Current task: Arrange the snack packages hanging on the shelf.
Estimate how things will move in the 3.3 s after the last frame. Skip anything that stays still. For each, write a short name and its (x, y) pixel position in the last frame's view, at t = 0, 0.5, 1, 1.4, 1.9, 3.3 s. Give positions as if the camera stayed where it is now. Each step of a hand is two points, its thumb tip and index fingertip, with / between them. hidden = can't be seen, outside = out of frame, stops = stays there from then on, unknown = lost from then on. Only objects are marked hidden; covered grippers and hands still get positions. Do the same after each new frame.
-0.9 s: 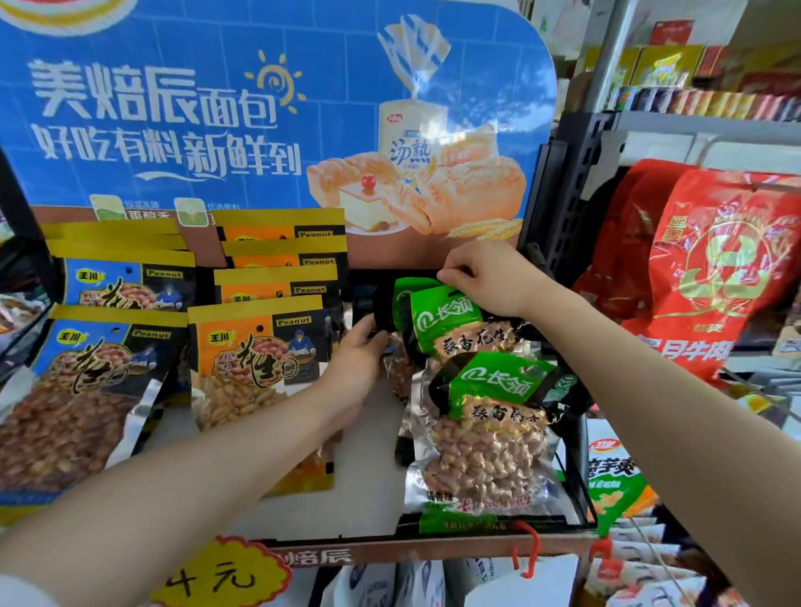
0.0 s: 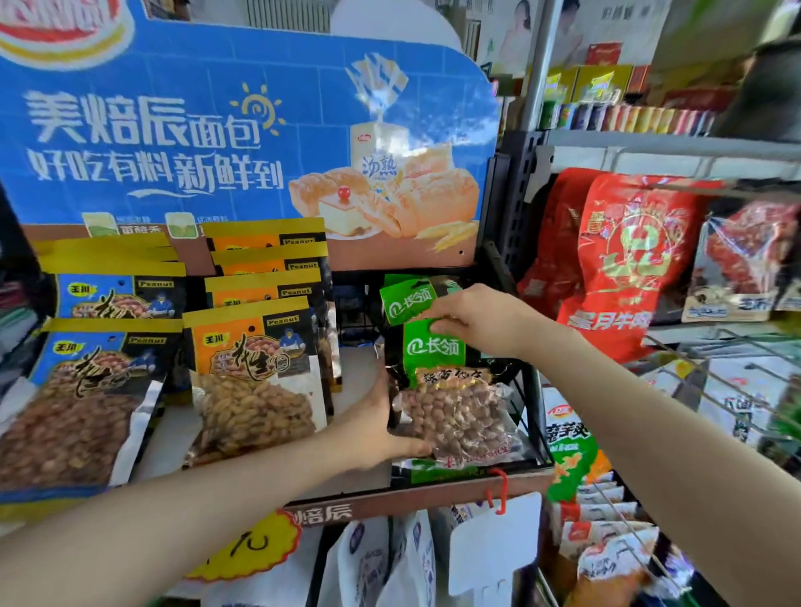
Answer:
orange and black peanut bag: (255, 388) (263, 388) (275, 387) (259, 391) stops
blue and black peanut bag: (81, 411) (81, 411) (81, 411) (97, 414) (119, 397) (93, 397)
blue and black peanut bag: (115, 304) (115, 304) (115, 304) (115, 304) (115, 304) (100, 292)
left hand: (439, 444)/(395, 353) (242, 427)/(190, 361) (258, 447)/(210, 353) (65, 510)/(83, 387) (90, 466)/(93, 369) (63, 470)/(84, 378)
right hand: (430, 324)/(431, 322) (300, 305)/(311, 301) (298, 300)/(308, 281) (159, 344)/(159, 362) (187, 325)/(195, 319) (174, 281)/(183, 297)

